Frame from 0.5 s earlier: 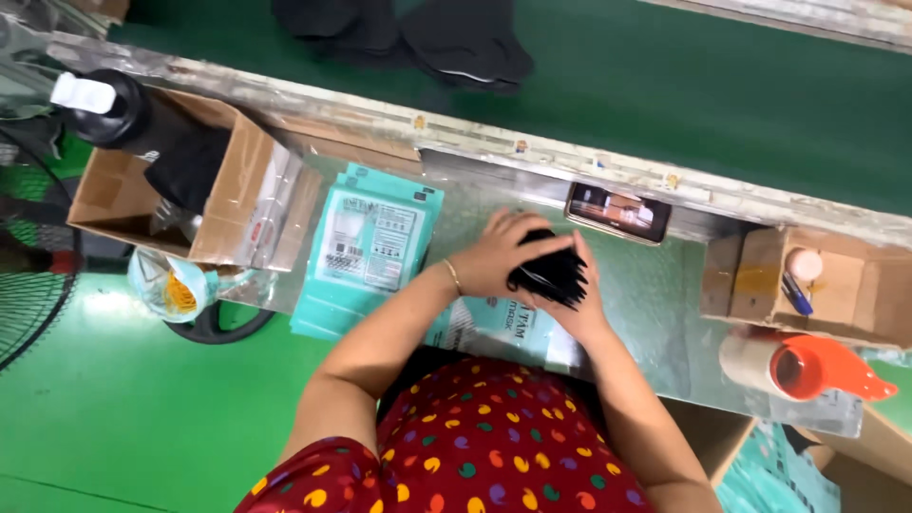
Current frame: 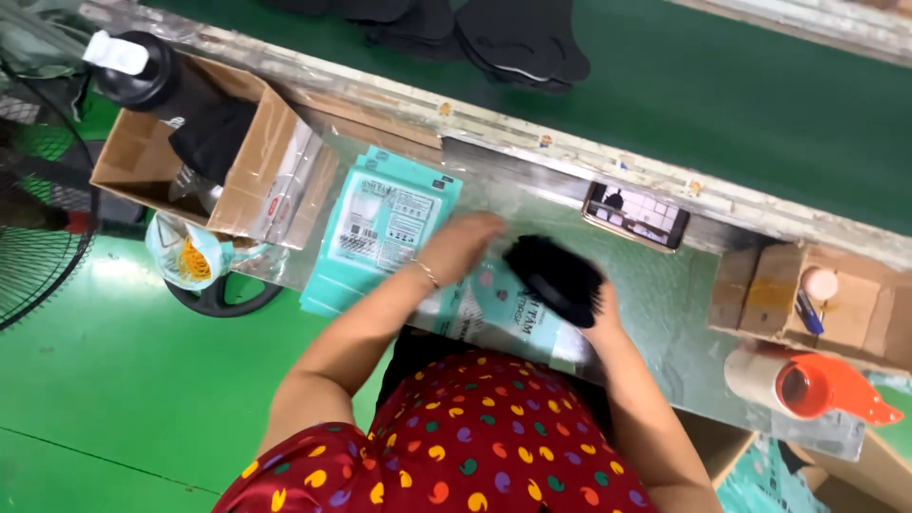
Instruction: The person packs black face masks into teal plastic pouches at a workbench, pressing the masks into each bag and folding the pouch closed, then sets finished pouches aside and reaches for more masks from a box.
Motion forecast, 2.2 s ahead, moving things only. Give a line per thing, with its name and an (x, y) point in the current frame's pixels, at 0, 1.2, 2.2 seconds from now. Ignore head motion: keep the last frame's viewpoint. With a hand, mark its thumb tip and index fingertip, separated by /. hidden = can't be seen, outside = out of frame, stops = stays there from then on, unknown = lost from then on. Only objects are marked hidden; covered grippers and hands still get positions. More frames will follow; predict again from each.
teal plastic pouch: (383, 225) (396, 203) (496, 271)
left hand: (477, 243)/(494, 227) (414, 169)/(405, 163) (525, 235)/(521, 238)
right hand: (561, 282)/(559, 257) (562, 292)/(570, 275) (535, 295)/(533, 273)

